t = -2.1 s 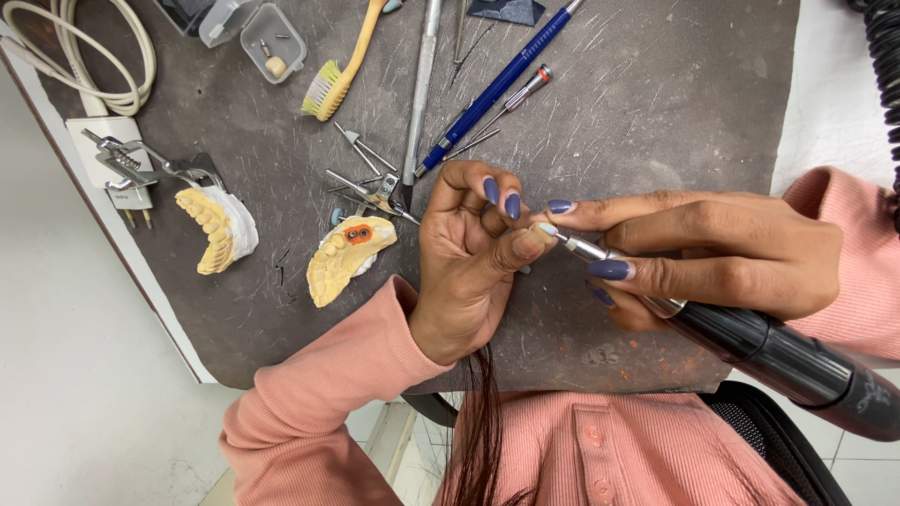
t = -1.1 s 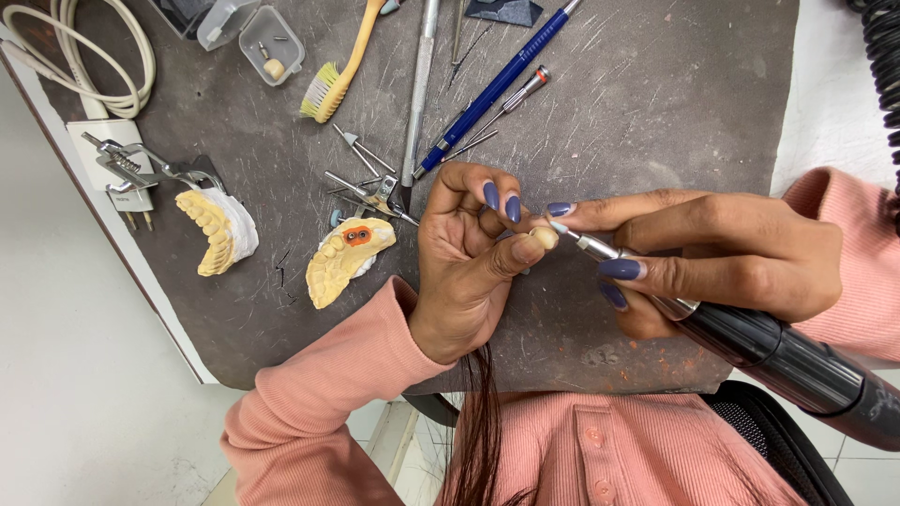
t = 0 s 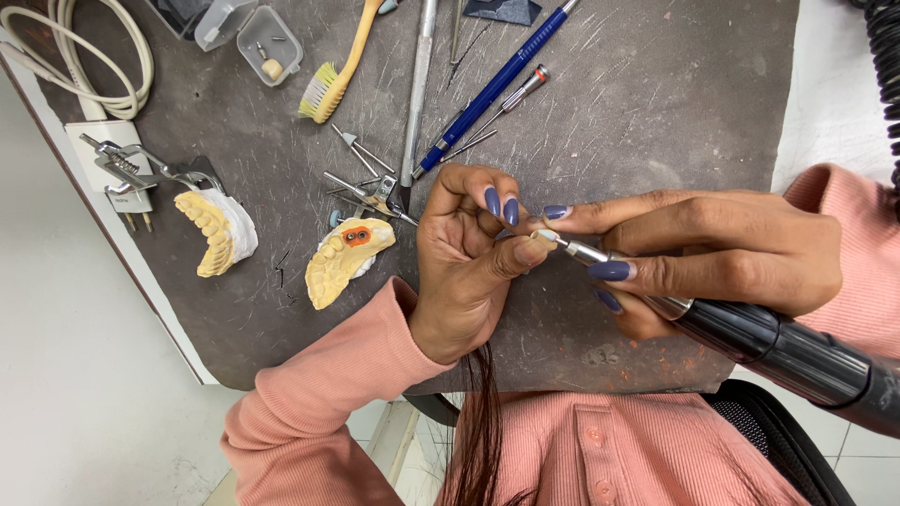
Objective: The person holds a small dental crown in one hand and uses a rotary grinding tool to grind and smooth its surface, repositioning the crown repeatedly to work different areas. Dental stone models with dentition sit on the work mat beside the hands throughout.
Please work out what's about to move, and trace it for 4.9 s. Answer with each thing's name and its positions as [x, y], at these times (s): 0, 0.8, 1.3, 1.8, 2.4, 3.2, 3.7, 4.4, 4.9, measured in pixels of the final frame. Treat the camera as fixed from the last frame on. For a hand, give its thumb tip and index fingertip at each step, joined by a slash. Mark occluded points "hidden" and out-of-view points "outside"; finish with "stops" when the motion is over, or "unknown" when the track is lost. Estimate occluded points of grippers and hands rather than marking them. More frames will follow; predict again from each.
small ivory dental crown: [543, 240] [539, 232] [540, 234] [541, 236] [546, 246] [592, 275] [575, 256] [579, 263] [540, 213]
black and silver rotary grinding tool: [748, 333] [743, 345] [741, 349] [740, 349] [757, 296] [753, 247] [754, 276] [739, 304] [718, 266]
left hand: [537, 245]/[491, 209] [535, 236]/[489, 204] [533, 239]/[489, 209] [533, 240]/[489, 211] [522, 250]/[491, 200] [569, 268]/[527, 198] [556, 257]/[513, 184] [551, 251]/[524, 202] [540, 212]/[556, 178]
right hand: [610, 304]/[622, 258] [642, 294]/[650, 280] [652, 295]/[628, 281] [627, 298]/[627, 276] [645, 288]/[612, 256] [618, 279]/[630, 243] [622, 292]/[636, 250] [638, 305]/[634, 277] [599, 233]/[625, 197]

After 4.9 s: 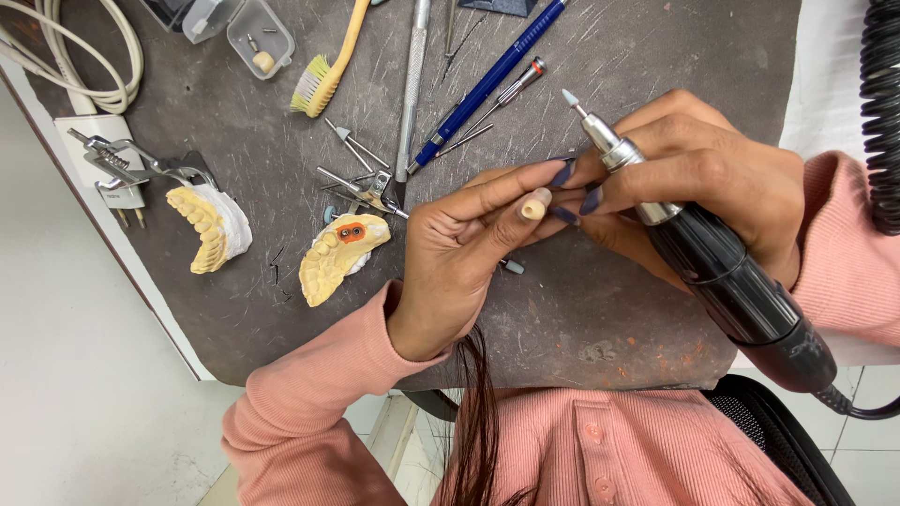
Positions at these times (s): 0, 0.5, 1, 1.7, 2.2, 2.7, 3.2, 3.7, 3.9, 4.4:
small ivory dental crown: [533, 209] [553, 211] [553, 214] [553, 224] [558, 238] [558, 237] [558, 236] [544, 231] [543, 234] [549, 245]
black and silver rotary grinding tool: [712, 263] [711, 271] [719, 272] [719, 275] [734, 262] [723, 245] [734, 256] [744, 259] [747, 259] [741, 251]
left hand: [533, 207]/[550, 173] [534, 219]/[557, 191] [541, 233]/[533, 186] [537, 239]/[514, 212] [544, 258]/[514, 234] [543, 262]/[528, 239] [536, 248]/[521, 223] [524, 237]/[528, 225] [524, 237]/[528, 224] [531, 255]/[519, 233]
right hand: [593, 229]/[618, 193] [611, 272]/[573, 236] [609, 263]/[602, 239] [611, 267]/[602, 247] [648, 258]/[620, 225] [596, 252]/[619, 201] [607, 259]/[620, 226] [624, 261]/[633, 240] [647, 262]/[628, 235] [629, 264]/[617, 234]

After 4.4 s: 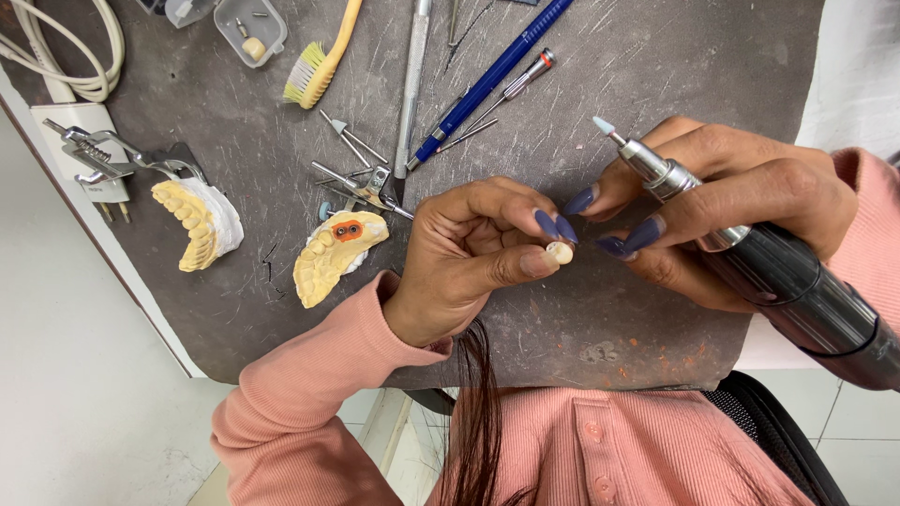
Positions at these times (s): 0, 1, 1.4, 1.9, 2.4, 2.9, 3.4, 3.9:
small ivory dental crown: [560, 253] [566, 252] [567, 255] hidden hidden hidden [346, 239] [553, 219]
black and silver rotary grinding tool: [762, 264] [778, 319] [780, 320] [869, 227] outside outside [691, 332] [747, 302]
left hand: [540, 263]/[529, 240] [546, 254]/[518, 236] [540, 261]/[516, 242] [626, 379]/[625, 384] [837, 399]/[865, 384] [617, 284]/[627, 259] [320, 251]/[312, 221] [533, 230]/[523, 176]
right hand: [641, 272]/[632, 243] [680, 311]/[671, 297] [697, 314]/[686, 298] [695, 163]/[620, 146] [891, 122]/[738, 145] [838, 90]/[742, 95] [543, 298]/[549, 266] [582, 253]/[662, 243]

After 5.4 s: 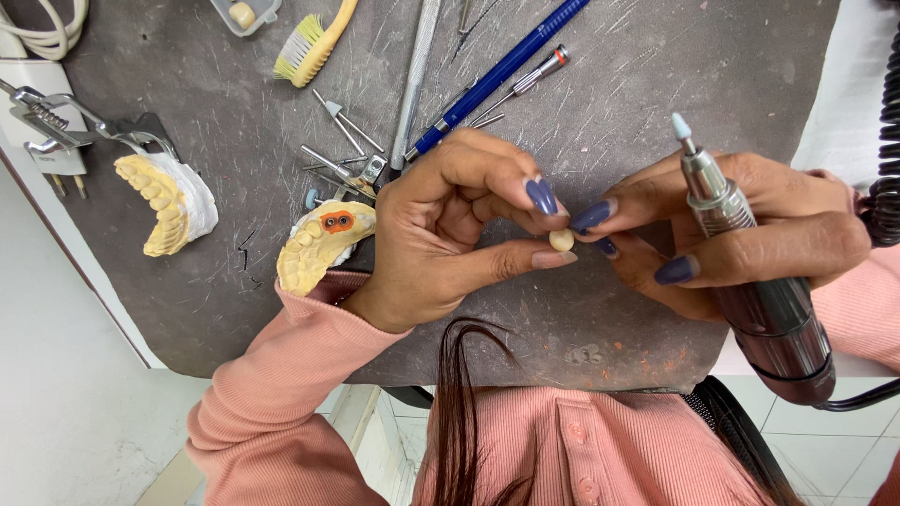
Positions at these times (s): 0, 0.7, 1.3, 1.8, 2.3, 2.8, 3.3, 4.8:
small ivory dental crown: [561, 240] [557, 244] [550, 232] [569, 239] [573, 254] [573, 261] [568, 259] [576, 275]
black and silver rotary grinding tool: [757, 288] [757, 291] [760, 296] [737, 291] [731, 293] [729, 296] [724, 293] [730, 309]
left hand: [545, 257]/[521, 207] [538, 261]/[519, 222] [523, 228]/[518, 189] [537, 230]/[535, 154] [546, 253]/[544, 184] [549, 260]/[549, 197] [543, 251]/[549, 213] [551, 270]/[548, 170]
right hand: [633, 266]/[672, 250] [661, 286]/[685, 269] [650, 279]/[674, 267] [600, 274]/[631, 265] [620, 297]/[623, 277] [617, 297]/[631, 281] [633, 300]/[616, 274] [617, 301]/[640, 289]

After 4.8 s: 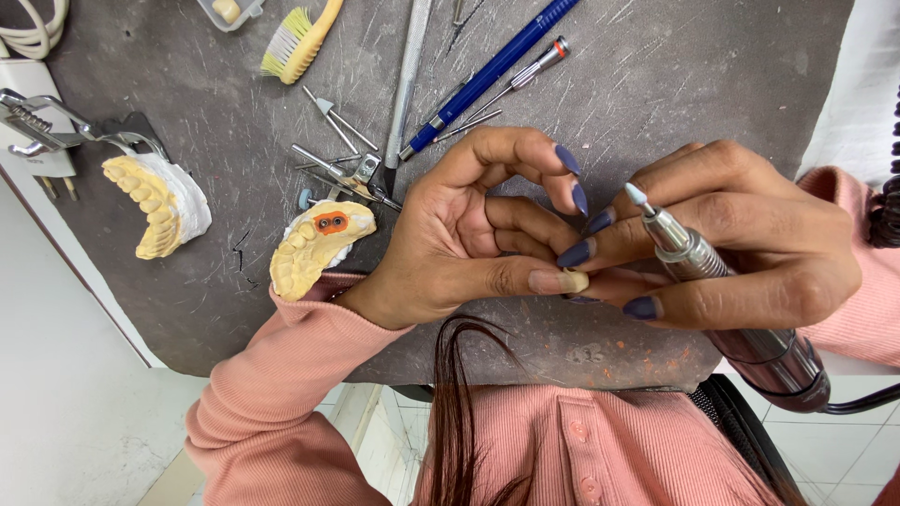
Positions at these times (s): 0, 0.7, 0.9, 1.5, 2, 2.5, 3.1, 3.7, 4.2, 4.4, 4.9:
small ivory dental crown: [575, 282] [579, 302] [579, 301] [583, 303] [582, 297] [580, 289] [578, 298] stops
left hand: [549, 278]/[546, 174] [548, 291]/[552, 195] [550, 290]/[553, 197] [551, 293]/[555, 197] [554, 292]/[546, 204] [549, 281]/[540, 196] [551, 293]/[547, 185] [554, 300]/[554, 191] [556, 302]/[555, 197] [552, 302]/[554, 198] [551, 295]/[546, 202]
right hand: [619, 309]/[643, 298] [625, 328]/[644, 311] [620, 327]/[642, 310] [624, 329]/[638, 310] [624, 328]/[640, 308] [623, 316]/[644, 304] [622, 327]/[639, 312] [612, 330]/[628, 317] [619, 337]/[634, 322] [617, 338]/[637, 324] [630, 336]/[650, 316]

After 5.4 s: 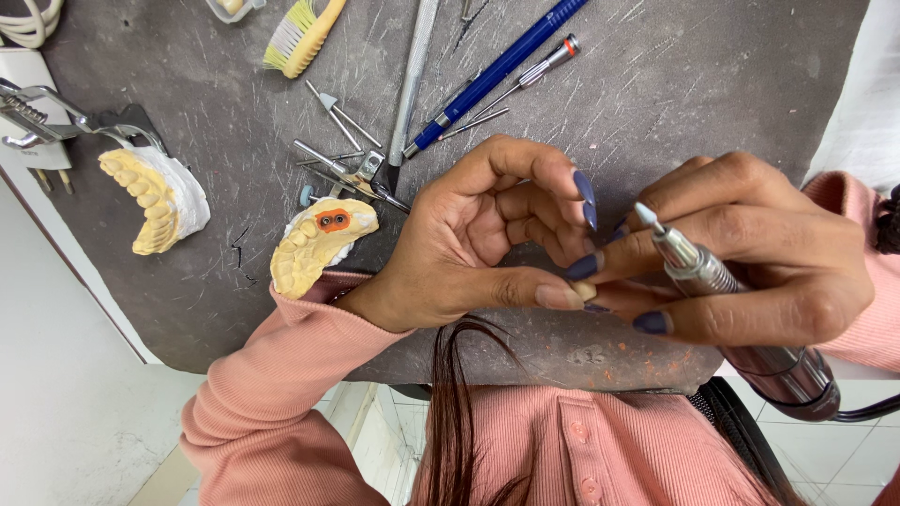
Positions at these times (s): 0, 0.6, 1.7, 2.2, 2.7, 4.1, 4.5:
small ivory dental crown: [584, 291] [588, 293] [583, 285] [578, 296] [579, 294] [548, 176] [548, 176]
black and silver rotary grinding tool: [748, 327] [749, 323] [744, 320] [744, 324] [738, 322] [741, 422] [651, 432]
left hand: [559, 299]/[549, 209] [557, 289]/[557, 197] [557, 287]/[540, 182] [555, 284]/[537, 193] [557, 284]/[543, 197] [571, 343]/[586, 277] [578, 384]/[595, 351]
right hand: [631, 330]/[650, 314] [630, 326]/[649, 312] [623, 319]/[643, 305] [623, 316]/[650, 301] [617, 316]/[646, 299] [605, 434]/[606, 341] [535, 376]/[579, 306]

